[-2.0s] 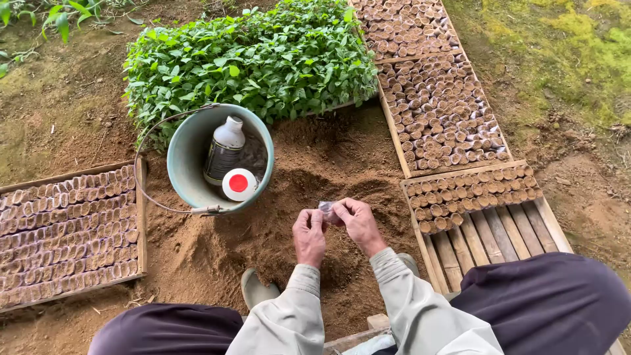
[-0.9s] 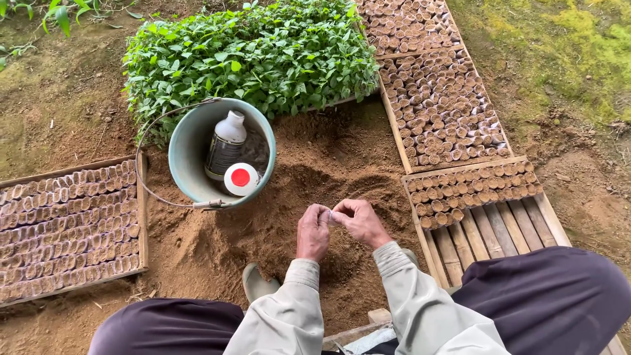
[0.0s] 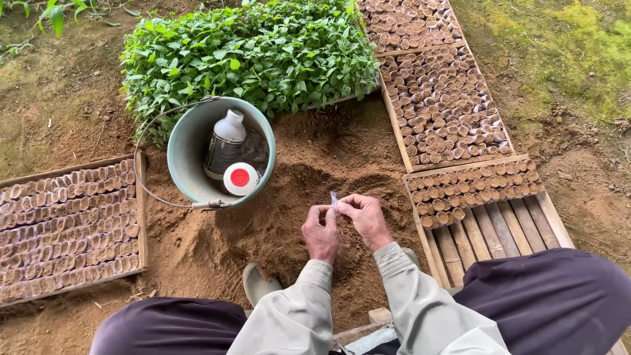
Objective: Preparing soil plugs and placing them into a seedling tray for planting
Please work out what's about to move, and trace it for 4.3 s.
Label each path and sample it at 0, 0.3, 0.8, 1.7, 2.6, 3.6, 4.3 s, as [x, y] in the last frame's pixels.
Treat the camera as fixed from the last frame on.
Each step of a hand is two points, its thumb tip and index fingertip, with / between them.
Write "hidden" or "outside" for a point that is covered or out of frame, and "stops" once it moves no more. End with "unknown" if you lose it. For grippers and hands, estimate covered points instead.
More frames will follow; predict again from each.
small clear plastic seedling sleeve: [333, 202] [328, 204] [326, 205] [322, 211] [305, 207] [311, 210] [320, 211]
left hand: [331, 208]/[332, 209] [330, 208]/[325, 209] [327, 210]/[327, 211] [316, 212]/[320, 214] [297, 210]/[298, 208] [312, 216]/[314, 215] [319, 214]/[321, 212]
right hand: [334, 203]/[334, 203] [336, 204]/[334, 207] [333, 205]/[332, 207] [329, 208]/[330, 212] [313, 233]/[320, 220] [324, 208]/[320, 206] [327, 206]/[321, 203]

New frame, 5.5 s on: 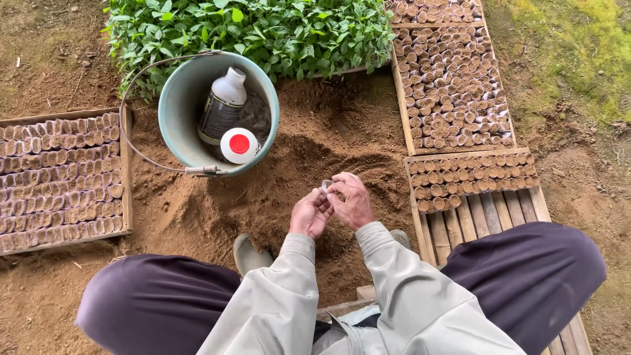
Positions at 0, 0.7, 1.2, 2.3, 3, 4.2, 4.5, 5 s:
small clear plastic seedling sleeve: [324, 190] [319, 190] [304, 194] [297, 194] [315, 196] stops
left hand: [316, 189]/[325, 190] [312, 186]/[313, 180] [296, 189]/[298, 184] [290, 190]/[294, 184] [310, 192]/[309, 185] stops
right hand: [331, 194]/[330, 193] [320, 199]/[323, 199] [324, 191]/[325, 191] [315, 191]/[318, 191] [318, 189]/[325, 187] [324, 192]/[329, 190] [328, 193]/[329, 190] [321, 186]/[320, 183]

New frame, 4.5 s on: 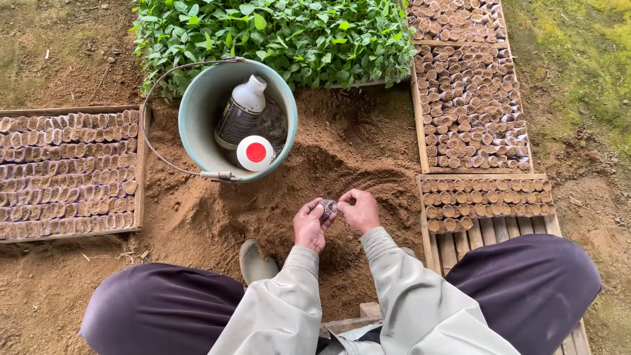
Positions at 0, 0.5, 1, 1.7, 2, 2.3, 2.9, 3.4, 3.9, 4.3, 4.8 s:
small clear plastic seedling sleeve: [328, 208] [326, 207] [326, 208] [324, 208] [324, 205] [327, 205] [323, 200] [325, 197] [317, 202] [304, 200] [307, 200]
left hand: [321, 205]/[320, 200] [321, 205]/[320, 200] [320, 204]/[320, 200] [318, 204]/[320, 201] [318, 203]/[320, 200] [321, 203]/[322, 202] [316, 198]/[321, 193] [320, 194]/[325, 189] [308, 196]/[315, 192] [296, 198]/[303, 193] [299, 197]/[303, 193]
right hand: [338, 206]/[339, 203] [332, 199]/[331, 196] [336, 198]/[333, 197] [338, 201]/[329, 197] [336, 205]/[332, 198] [331, 204]/[330, 203] [327, 209]/[325, 205] [326, 207]/[325, 204] [327, 192]/[326, 191] [308, 199]/[308, 193] [312, 192]/[312, 189]

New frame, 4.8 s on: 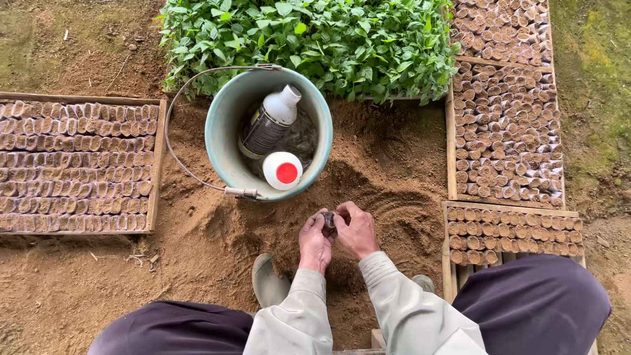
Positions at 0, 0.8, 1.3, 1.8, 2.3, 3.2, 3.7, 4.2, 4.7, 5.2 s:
small clear plastic seedling sleeve: [328, 221] [326, 218] [330, 223] [343, 227] [344, 226] [347, 225] [347, 225] [346, 228] [351, 222] [346, 221]
left hand: [320, 215]/[324, 211] [316, 213]/[321, 211] [322, 214]/[327, 212] [336, 218]/[340, 216] [337, 218]/[341, 216] [338, 218]/[343, 216] [338, 219]/[343, 215] [336, 219]/[343, 216] [343, 216]/[350, 213] [339, 214]/[346, 208]
right hand: [337, 216]/[337, 211] [327, 232]/[326, 208] [352, 230]/[352, 224] [364, 221]/[359, 217] [361, 220]/[355, 216] [365, 221]/[359, 218] [367, 220]/[359, 218] [371, 225]/[362, 215] [356, 230]/[351, 224] [352, 229]/[349, 219]

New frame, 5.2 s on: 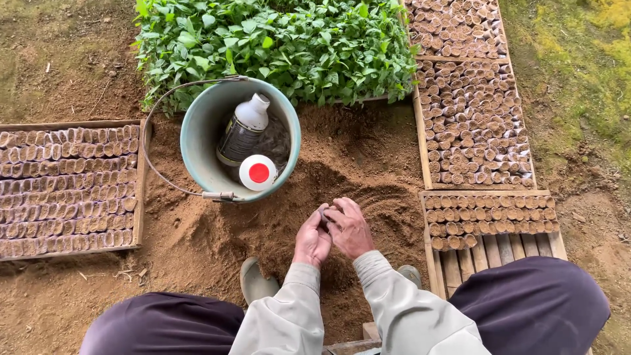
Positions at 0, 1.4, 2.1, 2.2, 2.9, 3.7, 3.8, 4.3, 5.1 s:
left hand: [318, 211]/[325, 204] [304, 211]/[309, 201] [313, 213]/[317, 202] [314, 213]/[317, 203] [314, 213]/[318, 203] [314, 212]/[319, 204] [312, 212]/[318, 204] [311, 206]/[321, 200] [309, 207]/[316, 199]
right hand: [330, 222]/[325, 213] [324, 234]/[322, 231] [330, 206]/[328, 204] [331, 206]/[329, 205] [332, 207]/[327, 208] [334, 205]/[326, 201] [337, 206]/[330, 201] [327, 218]/[322, 208] [334, 201]/[336, 198]

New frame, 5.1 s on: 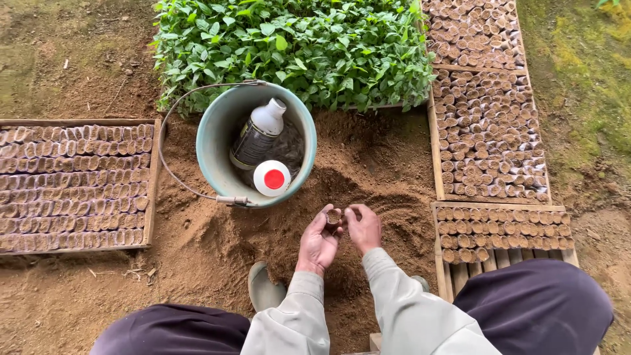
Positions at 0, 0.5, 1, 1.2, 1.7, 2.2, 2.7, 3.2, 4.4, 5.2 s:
right hand: [348, 208]/[349, 205] [334, 244]/[331, 245] [340, 215]/[336, 209] [339, 215]/[333, 212] [348, 216]/[334, 215] [351, 208]/[350, 202] [342, 206]/[341, 201] [348, 202]/[341, 198] [342, 226]/[341, 222] [336, 213]/[332, 210]

